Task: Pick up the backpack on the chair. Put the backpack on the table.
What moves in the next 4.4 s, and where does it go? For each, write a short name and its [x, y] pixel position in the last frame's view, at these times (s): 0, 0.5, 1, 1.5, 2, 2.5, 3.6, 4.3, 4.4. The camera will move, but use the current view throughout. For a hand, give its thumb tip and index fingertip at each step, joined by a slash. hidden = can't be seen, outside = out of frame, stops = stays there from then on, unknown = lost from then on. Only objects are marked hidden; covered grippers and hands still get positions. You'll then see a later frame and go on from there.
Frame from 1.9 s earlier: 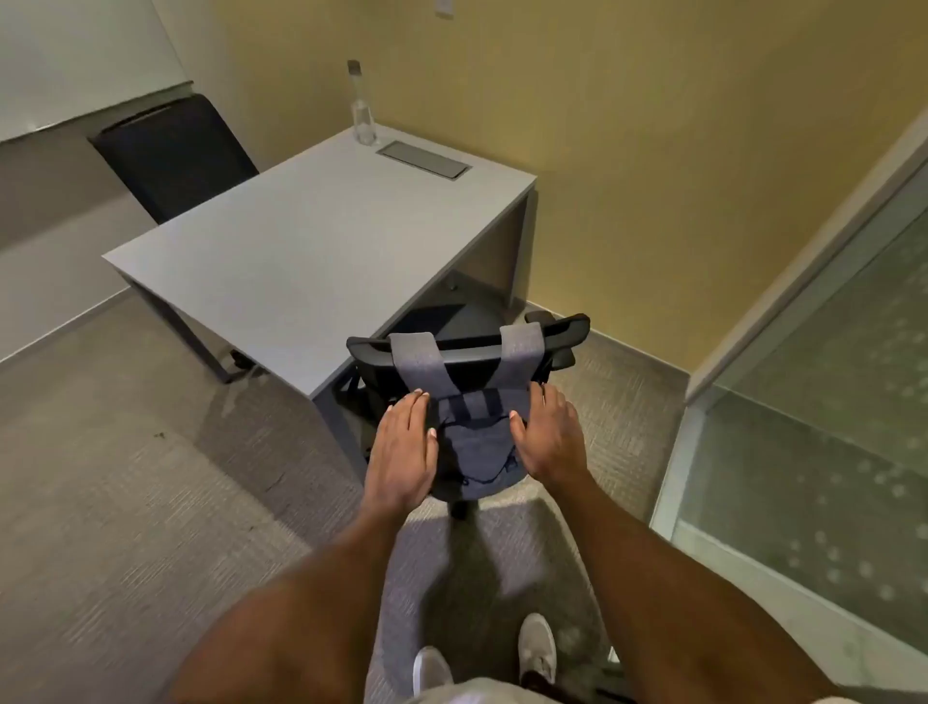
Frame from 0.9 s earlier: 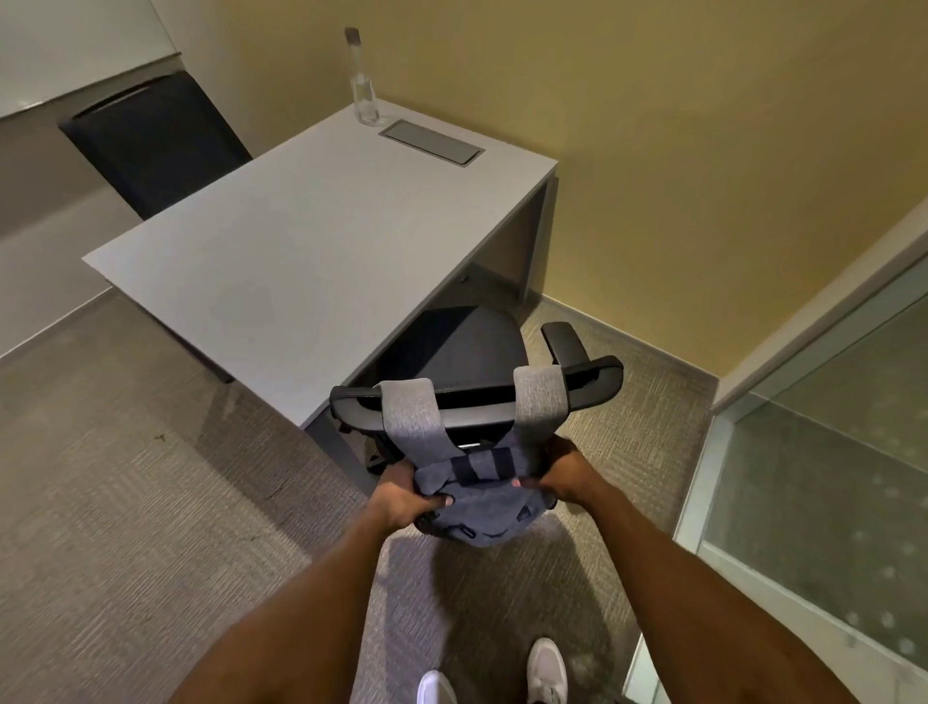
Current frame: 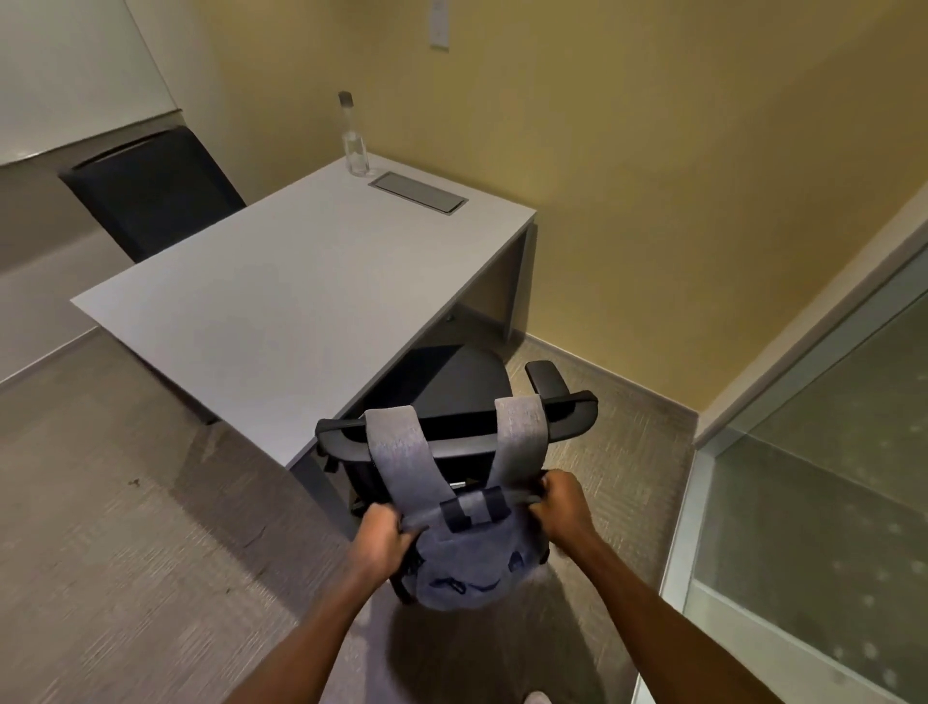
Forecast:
gray backpack: [468, 544] [468, 561] [482, 539] [518, 540] [497, 580] [425, 600] [404, 670] [644, 571] [681, 533]
left hand: [416, 523]/[407, 544] [407, 516]/[401, 536] [424, 502]/[417, 521] [461, 504]/[452, 522] [443, 537]/[440, 554] [394, 550]/[389, 573] [367, 597]/[355, 634] [626, 477]/[621, 500] [658, 444]/[656, 460]
right hand: [535, 502]/[539, 508] [545, 488]/[536, 492] [528, 386]/[517, 401] [615, 425]/[623, 413] [591, 503]/[585, 508] [414, 423]/[419, 413] [472, 499]/[464, 512] [748, 507]/[743, 471] [782, 466]/[778, 436]

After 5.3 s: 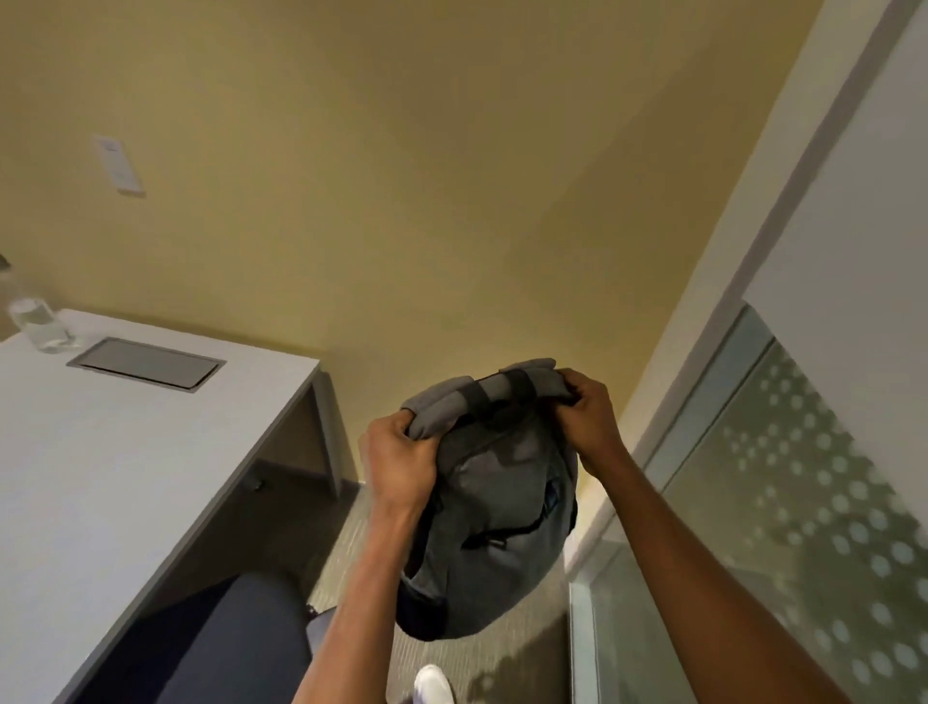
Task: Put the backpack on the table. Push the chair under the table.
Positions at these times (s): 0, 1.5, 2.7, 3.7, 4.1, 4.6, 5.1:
gray backpack: [490, 501] [219, 318] [242, 311] [233, 315] stops
left hand: [446, 415]/[441, 421] [174, 235]/[182, 231] [233, 283]/[210, 268] [289, 375]/[256, 353] [288, 449]/[258, 422] [99, 684]/[80, 614] outside
right hand: [551, 401]/[537, 382] [247, 254]/[257, 255] [271, 253]/[289, 244] [320, 358]/[340, 331] [291, 440]/[308, 402] outside/[131, 613] outside

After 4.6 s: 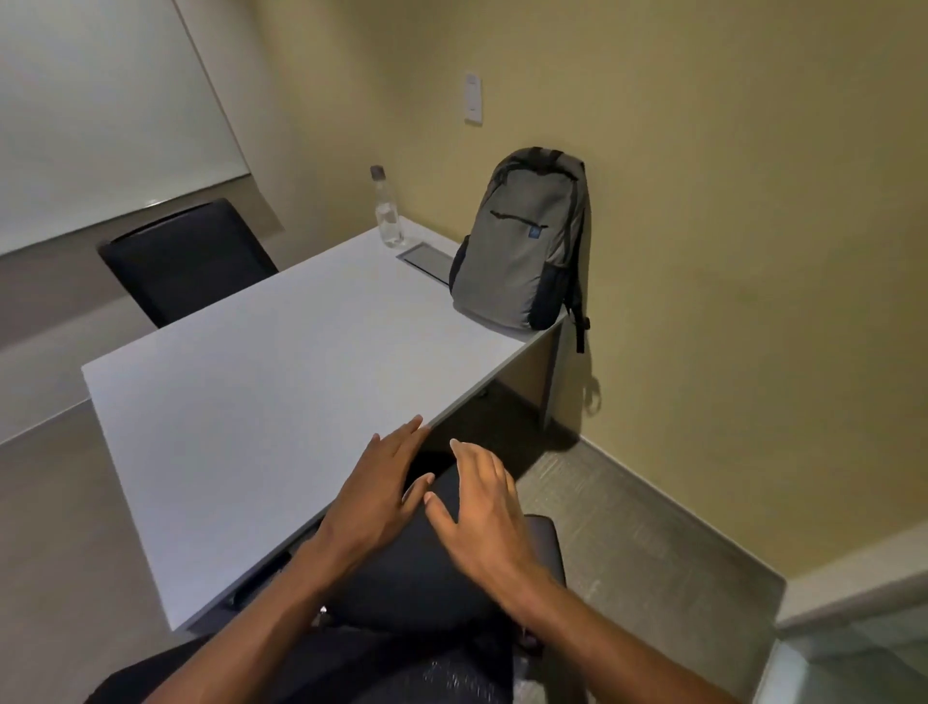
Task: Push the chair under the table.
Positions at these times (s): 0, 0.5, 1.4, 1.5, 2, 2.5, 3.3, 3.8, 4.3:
black office chair: [406, 624] [406, 624] [384, 639] [388, 636] [442, 591] [475, 549] [484, 464] [473, 445] [474, 428]
left hand: [431, 473]/[426, 423] [273, 676]/[293, 597] outside/[281, 685] [294, 698]/[292, 680] [380, 611]/[369, 621] [452, 537]/[441, 569] [476, 421]/[463, 449] [460, 381]/[451, 415] [459, 367]/[452, 395]
right hand: [429, 489]/[454, 438] [286, 696]/[343, 597] outside outside/[373, 693] [420, 618]/[450, 608] [488, 533]/[498, 514] [503, 407]/[507, 405] [487, 371]/[493, 372] [486, 350]/[490, 354]

